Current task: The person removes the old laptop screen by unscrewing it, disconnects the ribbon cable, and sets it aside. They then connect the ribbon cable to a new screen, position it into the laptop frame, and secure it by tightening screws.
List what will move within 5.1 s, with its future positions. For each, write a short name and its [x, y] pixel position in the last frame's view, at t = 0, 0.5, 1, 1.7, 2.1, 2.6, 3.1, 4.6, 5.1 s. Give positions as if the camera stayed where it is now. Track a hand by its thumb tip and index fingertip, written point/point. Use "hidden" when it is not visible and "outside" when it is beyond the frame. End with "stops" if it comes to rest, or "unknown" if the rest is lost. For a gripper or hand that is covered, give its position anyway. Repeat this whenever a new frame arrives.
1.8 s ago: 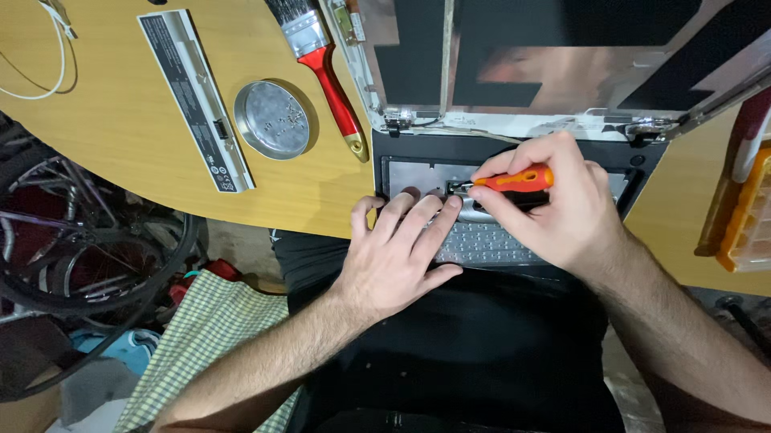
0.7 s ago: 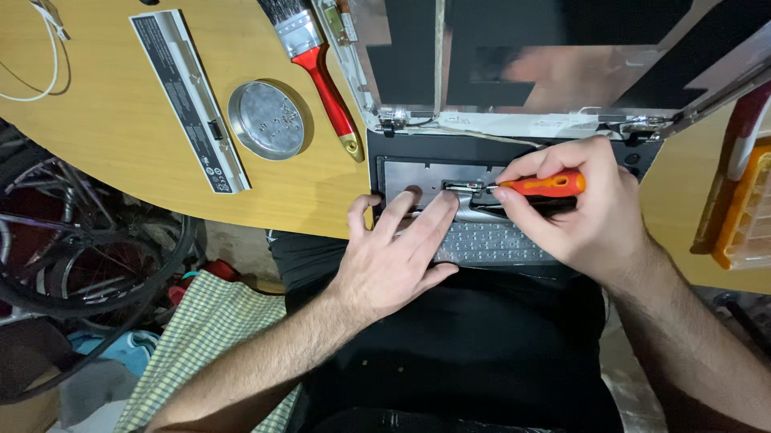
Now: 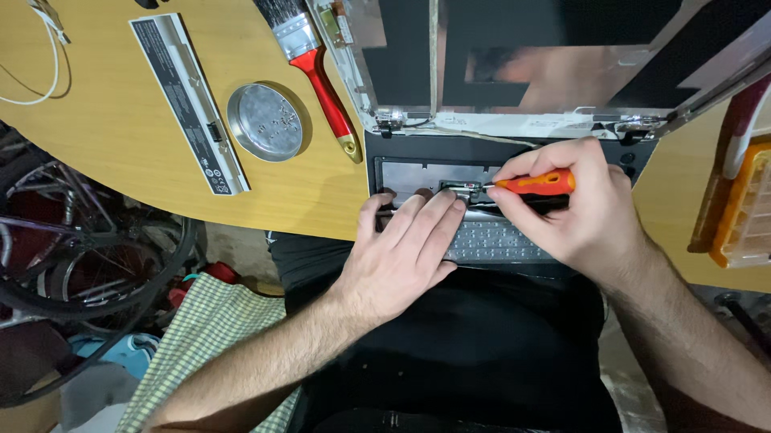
orange-red screwdriver: [532, 184] [532, 183] [503, 182] [501, 184] [500, 182] [523, 183] [528, 186] [652, 186] [652, 186]
black laptop keyboard: [487, 242] [487, 241] [481, 241] [480, 242] [482, 242] [481, 240] [481, 240] [495, 251] [487, 205]
left hand: [448, 261]/[455, 204] [450, 263]/[457, 197] [458, 258]/[447, 215] [454, 259]/[447, 215] [455, 257]/[447, 214] [452, 255]/[447, 212] [451, 256]/[447, 205] [401, 278]/[410, 254] [387, 193]/[376, 169]
right hand: [492, 197]/[534, 163] [494, 194]/[537, 165] [467, 192]/[506, 165] [464, 195]/[503, 168] [463, 195]/[499, 164] [482, 193]/[522, 164] [488, 193]/[530, 167] [567, 285]/[592, 239] [601, 210]/[627, 180]

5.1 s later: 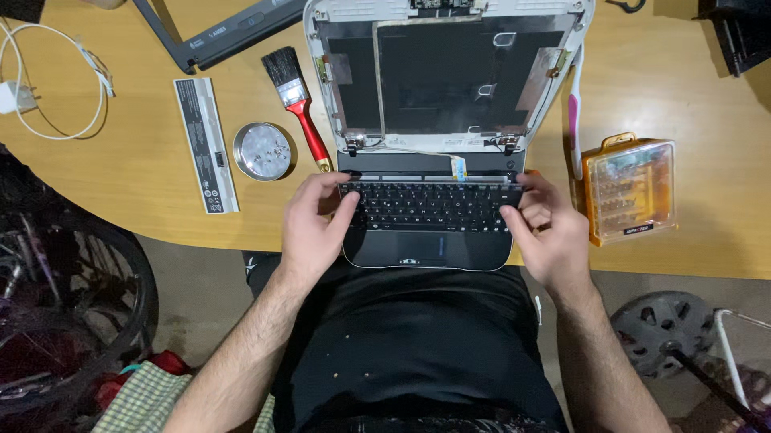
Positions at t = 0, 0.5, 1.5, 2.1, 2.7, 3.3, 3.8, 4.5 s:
left hand: [355, 197]/[348, 179] [355, 198]/[364, 173] [357, 197]/[363, 172] [360, 213]/[340, 170] [354, 220]/[347, 174] [341, 208]/[344, 174] [350, 211]/[347, 177] [414, 248]/[415, 201]
right hand: [508, 209]/[519, 185] [459, 169]/[474, 158] [451, 133]/[462, 140] [499, 220]/[523, 198] [499, 216]/[517, 171] [498, 215]/[514, 174] [500, 215]/[516, 174] [449, 247]/[451, 206]

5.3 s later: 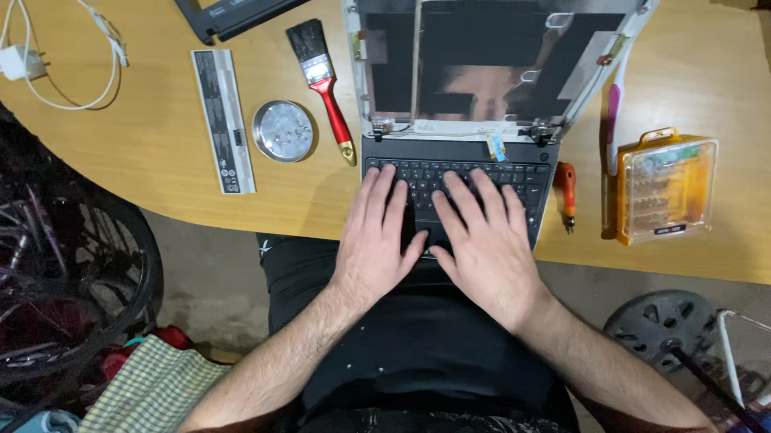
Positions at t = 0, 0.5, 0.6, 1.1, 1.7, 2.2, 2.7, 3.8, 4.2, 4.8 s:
black laptop keyboard: [443, 190] [461, 191] [459, 191] stops
left hand: [422, 230]/[404, 181] [408, 222]/[395, 177] [408, 222]/[396, 176] [428, 229]/[427, 184] [437, 220]/[433, 179] [453, 218]/[465, 180] [467, 211]/[475, 175] [414, 214]/[404, 193] [392, 213]/[357, 176] [416, 211]/[360, 173]
right hand: [436, 250]/[437, 196] [415, 232]/[400, 187] [414, 231]/[399, 188] [437, 252]/[437, 191] [438, 231]/[438, 182] [461, 248]/[472, 187] [465, 252]/[474, 189] [535, 221]/[541, 212] [523, 218]/[540, 217] [482, 212]/[566, 166]

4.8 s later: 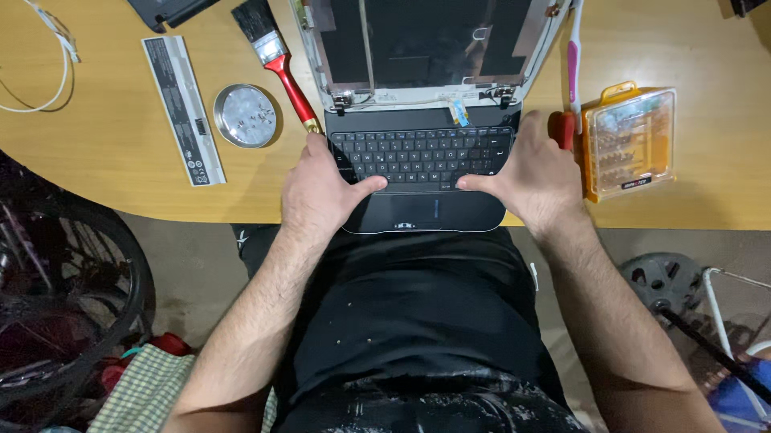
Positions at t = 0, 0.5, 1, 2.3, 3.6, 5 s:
black laptop keyboard: [420, 160] [421, 158] [423, 158] [417, 153] [421, 145] [404, 176]
left hand: [385, 187]/[325, 154] [345, 182]/[327, 158] [389, 192]/[384, 155] [394, 179]/[392, 142] [428, 177]/[437, 147] [376, 192]/[368, 174]
right hand: [451, 183]/[529, 130] [433, 201]/[434, 162] [394, 210]/[390, 158] [405, 210]/[401, 153] [441, 196]/[440, 145] [492, 175]/[498, 152]

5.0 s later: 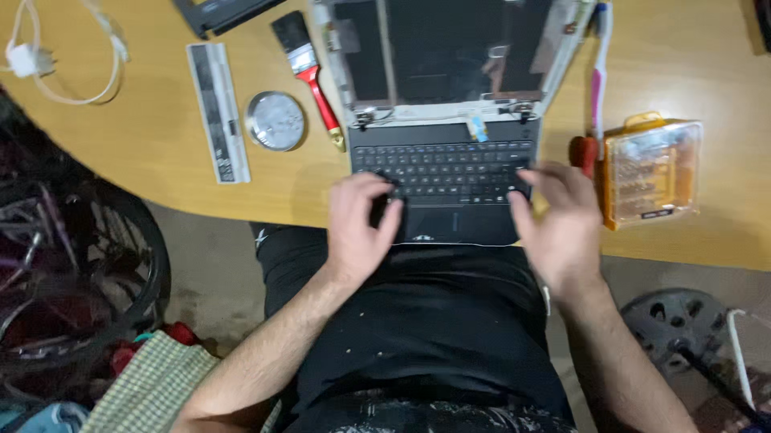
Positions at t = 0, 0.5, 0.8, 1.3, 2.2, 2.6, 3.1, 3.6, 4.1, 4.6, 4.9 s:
black laptop keyboard: [442, 172] [442, 172] [442, 172] [442, 172] [442, 172] [442, 172] [422, 224] [427, 258] [427, 265] [427, 249] [427, 249]
small open laptop: [443, 132] [443, 130] [435, 141] [449, 152] [422, 147] [421, 148] [422, 185] [426, 231] [428, 240] [427, 229] [432, 229]
display ribbon cable with blue tab: [477, 126] [477, 126] [477, 126] [477, 126] [477, 126] [477, 126] [467, 167] [462, 213] [458, 222] [461, 204] [461, 204]
left hand: [397, 202]/[391, 184] [366, 185]/[352, 190] [342, 178]/[345, 195] [354, 195]/[360, 191] [341, 146]/[325, 119] [324, 132]/[325, 121] [333, 143]/[349, 141] [349, 193]/[361, 194] [353, 208]/[358, 214] [349, 193]/[347, 169] [349, 178]/[346, 138]
right hand: [513, 194]/[520, 172] [499, 192]/[539, 175] [513, 208]/[522, 188] [524, 222]/[532, 194] [499, 203]/[516, 162] [492, 180]/[521, 133] [514, 185]/[536, 139] [499, 230]/[500, 215] [507, 224]/[504, 237] [504, 202]/[524, 186] [538, 126]/[561, 100]

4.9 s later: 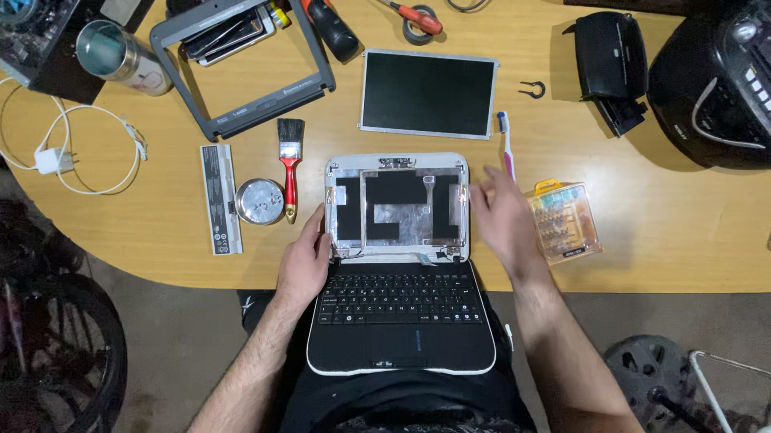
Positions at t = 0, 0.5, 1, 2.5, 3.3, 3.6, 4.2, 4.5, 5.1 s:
black laptop keyboard: [399, 298] [399, 298] [399, 298] [399, 298] [347, 302] [328, 303] [389, 248] [393, 245] [436, 227]
small open laptop: [398, 267] [399, 254] [391, 246] [391, 246] [391, 246] [391, 256] [388, 227] [391, 228] [390, 208]
LCD screen panel: [428, 94] [429, 93] [428, 92] [403, 205] [404, 289] [416, 304] [411, 292] [399, 281] [407, 275]
display ribbon cable with blue tab: [424, 259] [424, 259] [424, 259] [424, 259] [424, 259] [424, 259] [424, 259] [424, 259] [419, 222]
left hand: [328, 239]/[325, 208] [335, 221]/[333, 187] [357, 129]/[357, 117] [324, 229]/[322, 219] [327, 270]/[331, 276] [311, 261]/[305, 252] [319, 240]/[324, 225] [322, 242]/[319, 223] [416, 233]/[414, 213]
right hand: [468, 190]/[482, 172] [480, 146]/[493, 133] [481, 146]/[491, 137] [463, 219]/[472, 203] [485, 277]/[487, 253] [483, 289]/[487, 268] [477, 279]/[479, 259] [461, 276]/[462, 255] [459, 272]/[460, 252]

